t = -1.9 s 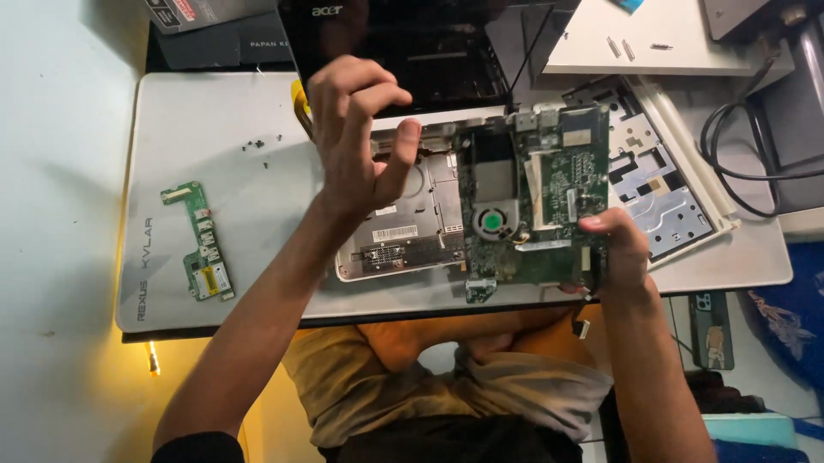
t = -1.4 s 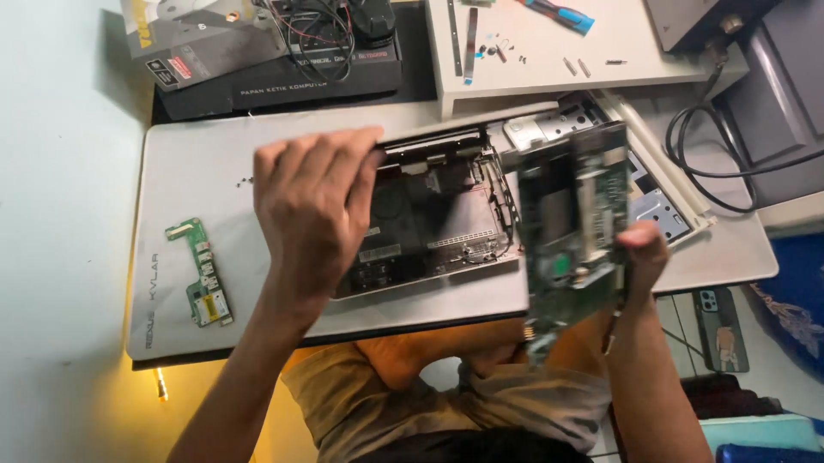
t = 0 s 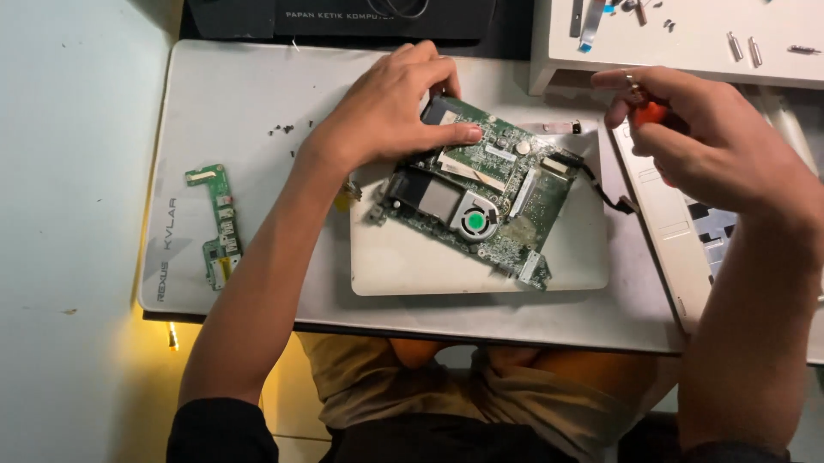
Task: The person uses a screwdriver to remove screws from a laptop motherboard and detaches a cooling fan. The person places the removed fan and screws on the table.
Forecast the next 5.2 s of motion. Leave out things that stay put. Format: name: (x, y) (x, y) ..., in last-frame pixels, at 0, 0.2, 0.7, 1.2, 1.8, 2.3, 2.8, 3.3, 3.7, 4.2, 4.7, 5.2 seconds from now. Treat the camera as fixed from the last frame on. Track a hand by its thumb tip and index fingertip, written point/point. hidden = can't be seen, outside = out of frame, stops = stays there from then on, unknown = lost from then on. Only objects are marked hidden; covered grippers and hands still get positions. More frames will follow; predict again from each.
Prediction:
green laptop motherboard with cooling fan: (476, 193) (495, 175) (501, 185) (500, 187) (499, 188) (493, 191) (492, 194) (493, 193) (497, 191) stops
orange and black screwdriver: (648, 116) (650, 113) (616, 123) (602, 146) (580, 151) (548, 151) (551, 149) (548, 152) (546, 156) (550, 137) (611, 134) (582, 154)
small dark-tipped screwdriver bit: hidden (657, 38) (523, 121) (520, 177) (513, 178) hidden hidden hidden hidden (512, 118) (463, 69) (536, 129)
left hand: (479, 138)/(448, 106) (461, 128)/(413, 115) (509, 200)/(519, 149) (507, 212)/(514, 168) (506, 213)/(514, 170) (502, 183)/(511, 161) (500, 184)/(513, 166) (492, 181)/(511, 167) (488, 175)/(510, 167) (514, 117)/(507, 132) (462, 57)/(463, 93) (536, 117)/(516, 144)
right hand: (656, 135)/(592, 95) (627, 116)/(619, 96) (602, 126)/(606, 116) (578, 137)/(594, 143) (546, 146)/(570, 150) (509, 165)/(589, 178) (527, 174)/(551, 151) (522, 172)/(549, 164) (526, 181)/(525, 155) (556, 132)/(531, 117) (589, 126)/(580, 132) (531, 137)/(534, 129)

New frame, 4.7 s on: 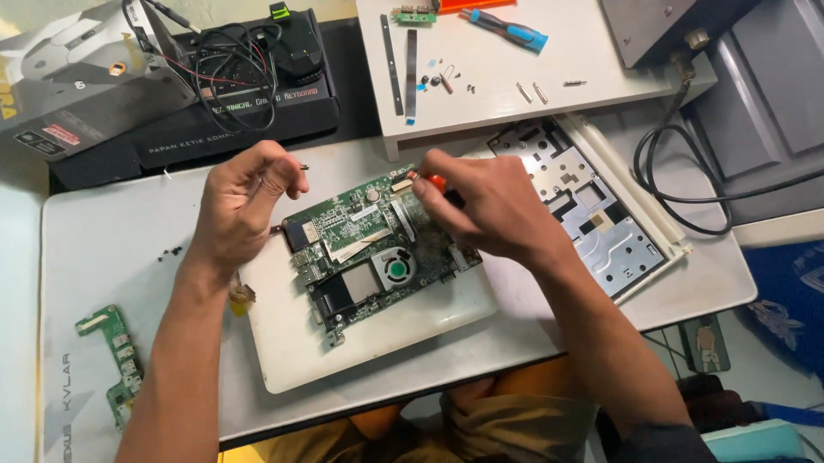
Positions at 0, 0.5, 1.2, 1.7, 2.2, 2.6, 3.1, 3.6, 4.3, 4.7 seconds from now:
orange and black screwdriver: (442, 188) (418, 213) (561, 104) (548, 104) (551, 101) (569, 99) (432, 190) (417, 202) (411, 203) (427, 174)
small dark-tipped screwdriver bit: (303, 167) (376, 201) hidden hidden hidden hidden (377, 197) (362, 180) stops
left hand: (297, 160)/(311, 185) (369, 194)/(366, 217) (355, 187)/(359, 202) (356, 187)/(358, 204) (358, 190)/(355, 203) (358, 190)/(355, 205) (379, 205)/(379, 193) (350, 183)/(355, 174) (351, 192)/(354, 183) (358, 197)/(359, 183)
right hand: (420, 187)/(420, 191) (374, 209)/(371, 204) (534, 100)/(536, 90) (521, 93)/(530, 100) (526, 86)/(531, 110) (549, 91)/(557, 102) (395, 199)/(395, 199) (402, 208)/(377, 186) (388, 209)/(384, 187) (421, 170)/(427, 147)

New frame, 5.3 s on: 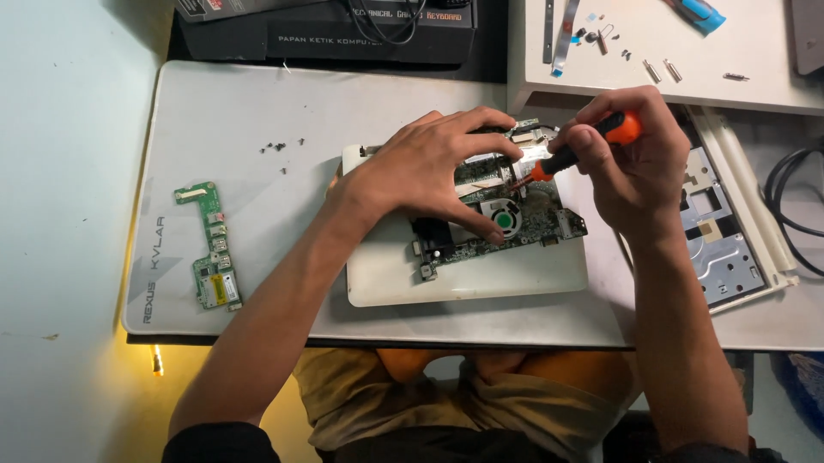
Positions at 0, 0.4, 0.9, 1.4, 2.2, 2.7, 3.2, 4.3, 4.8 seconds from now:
orange and black screwdriver: (579, 149) (578, 152) (566, 160) (517, 179) (529, 166) (519, 182) hidden hidden hidden
right hand: (575, 123)/(588, 120) (569, 130)/(585, 122) (544, 153)/(570, 133) (505, 160)/(589, 172) (515, 186)/(531, 182) (502, 206)/(548, 220) (501, 189)/(541, 198) (528, 199)/(539, 207) (511, 182)/(551, 195)

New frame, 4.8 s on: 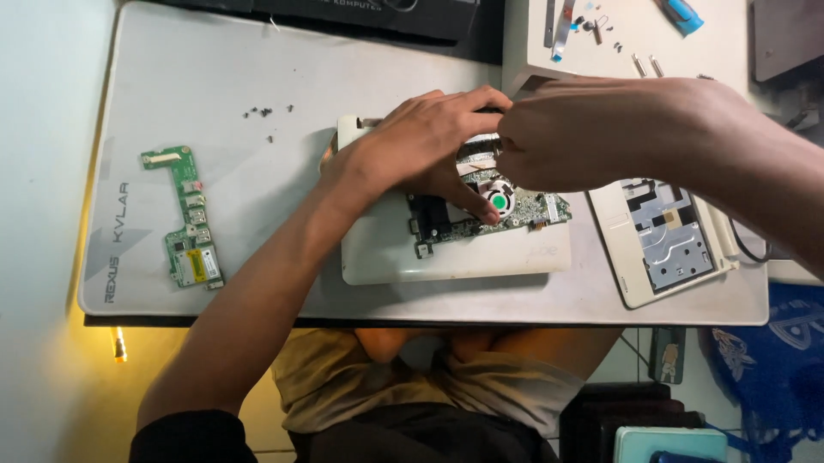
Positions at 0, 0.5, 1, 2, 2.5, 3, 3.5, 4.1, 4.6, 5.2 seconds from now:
left hand: (496, 220)/(508, 146) (494, 224)/(516, 144) (494, 225)/(497, 152) (495, 227)/(514, 148) (493, 223)/(514, 145) (497, 225)/(517, 146) (476, 155)/(511, 161) (484, 170)/(505, 174) (485, 171)/(500, 175) (497, 179)/(504, 175)
right hand: (522, 158)/(564, 171) (513, 163)/(532, 185) (510, 157)/(533, 172) (516, 159)/(550, 177) (531, 107)/(550, 114) (537, 132)/(543, 117) (515, 126)/(551, 117) (508, 138)/(550, 104) (535, 161)/(536, 121) (530, 165)/(539, 118)

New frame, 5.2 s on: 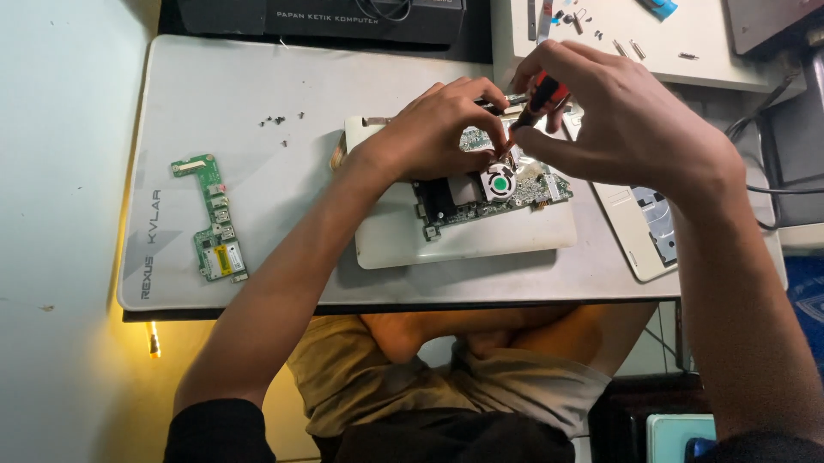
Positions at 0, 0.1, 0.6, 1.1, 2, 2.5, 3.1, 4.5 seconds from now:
orange and black screwdriver: (533, 109) (541, 106) (541, 108) (541, 114) (782, 28) (776, 57) (796, 58) (606, 75)
silver screwdriver bit: (637, 49) (637, 49) (637, 49) (637, 49) (637, 49) (637, 49) (636, 51) (524, 80)
small dark-tipped screwdriver bit: hidden hidden hidden hidden (722, 7) (696, 53) (718, 47) (538, 82)
left hand: (493, 162)/(499, 158) (497, 161)/(500, 157) (489, 147)/(501, 156) (496, 159)/(499, 157) (492, 73)/(486, 81) (591, 29)/(592, 27) (641, 43)/(643, 37) (523, 79)/(527, 76)
right hand: (519, 138)/(523, 94) (501, 109)/(537, 85) (532, 130)/(525, 90) (509, 105)/(549, 101) outside/(791, 34) outside outside (661, 47)/(638, 63)

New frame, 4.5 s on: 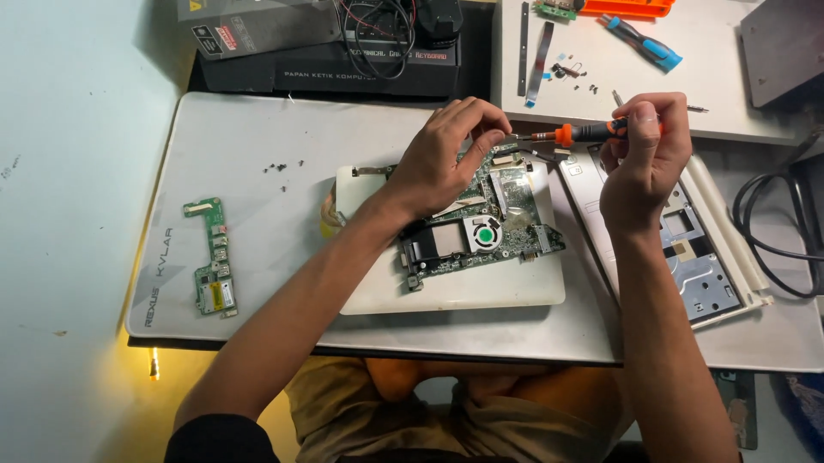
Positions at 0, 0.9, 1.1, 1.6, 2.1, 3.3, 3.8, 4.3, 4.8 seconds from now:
orange and black screwdriver: (590, 132) (582, 183) (570, 179) (556, 190) (553, 183) (489, 250) (480, 257) (475, 249) (583, 145)
silver screwdriver bit: (507, 135) (514, 147) (518, 152) (507, 160) (503, 147) hidden hidden hidden hidden
small dark-tipped screwdriver bit: (521, 138) hidden hidden hidden hidden hidden hidden hidden (535, 203)
left hand: (501, 137)/(506, 133) (508, 139)/(504, 141) (512, 143)/(509, 146) (509, 150)/(508, 154) (481, 138)/(494, 143) (485, 143)/(482, 166) (487, 144)/(481, 168) (488, 145)/(481, 168) (527, 222)/(522, 206)
right hand: (644, 108)/(623, 122) (551, 151)/(564, 158) (524, 162)/(532, 157) (506, 176)/(516, 168) (505, 152)/(510, 150) (463, 249)/(475, 242) (487, 251)/(467, 247) (463, 254)/(447, 239) (584, 84)/(583, 80)

